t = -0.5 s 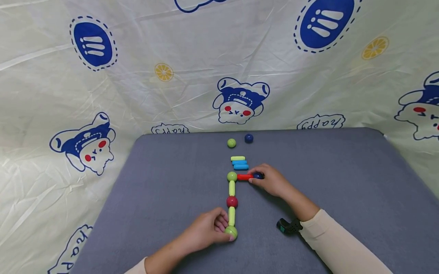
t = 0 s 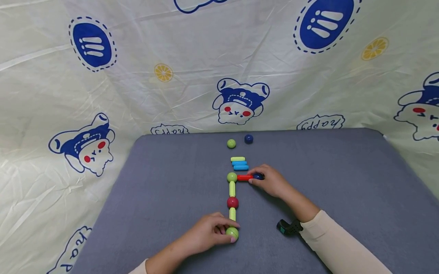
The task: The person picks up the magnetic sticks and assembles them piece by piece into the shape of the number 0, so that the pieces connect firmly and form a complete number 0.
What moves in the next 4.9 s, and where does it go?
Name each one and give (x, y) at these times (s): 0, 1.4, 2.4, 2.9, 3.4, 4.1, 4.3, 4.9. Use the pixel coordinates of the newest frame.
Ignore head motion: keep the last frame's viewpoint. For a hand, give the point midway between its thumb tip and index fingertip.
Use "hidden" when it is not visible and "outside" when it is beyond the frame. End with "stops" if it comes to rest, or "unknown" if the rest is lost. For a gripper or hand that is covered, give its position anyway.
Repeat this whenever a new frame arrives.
light blue magnetic stick: (241, 167) (241, 167) (241, 169) (247, 168) (250, 187) (251, 226) (250, 231) (248, 236)
right hand: (256, 177) (252, 167) (252, 168) (258, 169) (261, 187) (261, 224) (260, 230) (259, 235)

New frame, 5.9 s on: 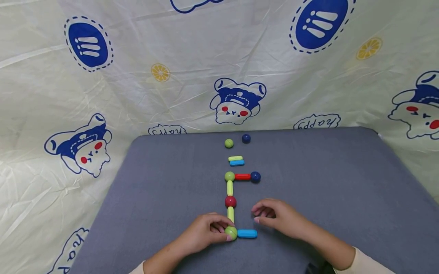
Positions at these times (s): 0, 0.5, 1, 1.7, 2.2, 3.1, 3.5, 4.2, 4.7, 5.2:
dark blue magnetic ball: (246, 139) (246, 139) (246, 139) (246, 139) (246, 139) (255, 148) (264, 155) (276, 175) (274, 197) (266, 224)
right hand: (260, 213) (268, 175) (266, 155) (257, 140) (253, 137) (259, 149) (268, 155) (279, 175) (277, 196) (269, 222)

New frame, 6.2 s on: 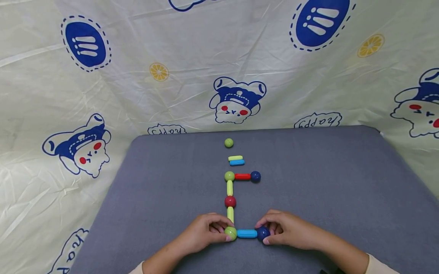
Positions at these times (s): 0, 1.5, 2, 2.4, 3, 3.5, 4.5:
light blue magnetic stick: (237, 162) (237, 162) (237, 162) (237, 163) (237, 162) (245, 159) (260, 165)
right hand: (266, 232) (250, 169) (248, 161) (247, 160) (247, 163) (254, 160) (267, 167)

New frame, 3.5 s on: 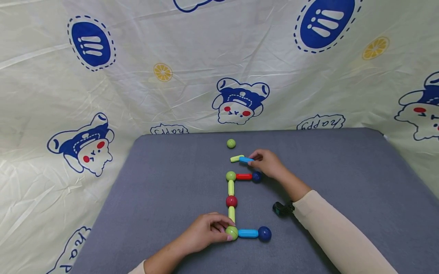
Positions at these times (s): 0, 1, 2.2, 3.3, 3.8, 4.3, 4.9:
light blue magnetic stick: (247, 160) (262, 166) (265, 211) (262, 216) stops
left hand: (241, 231) (241, 231) (241, 231) (241, 231) (241, 231) (244, 228) (257, 230)
right hand: (256, 161) (269, 168) (269, 206) stops

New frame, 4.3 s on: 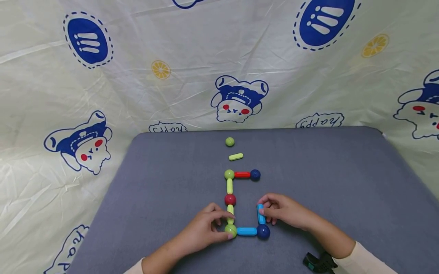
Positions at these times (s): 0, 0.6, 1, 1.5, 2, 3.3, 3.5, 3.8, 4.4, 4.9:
light green magnetic ball: (230, 142) (230, 142) (230, 142) (230, 142) (230, 142) (230, 142) (234, 143) (243, 145) (266, 155) (275, 169)
left hand: (242, 226) (256, 228) stops
right hand: (264, 207) (265, 206) (265, 204) (268, 191) (261, 158) (237, 142) (240, 144) (249, 144) (270, 154) (280, 167)

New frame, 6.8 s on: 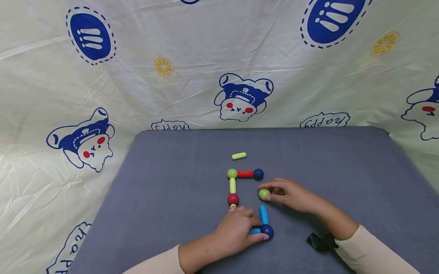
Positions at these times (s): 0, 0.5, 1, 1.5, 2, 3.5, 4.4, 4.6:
left hand: (272, 232) (272, 233) (272, 233) (272, 233) (264, 212) (247, 154) stops

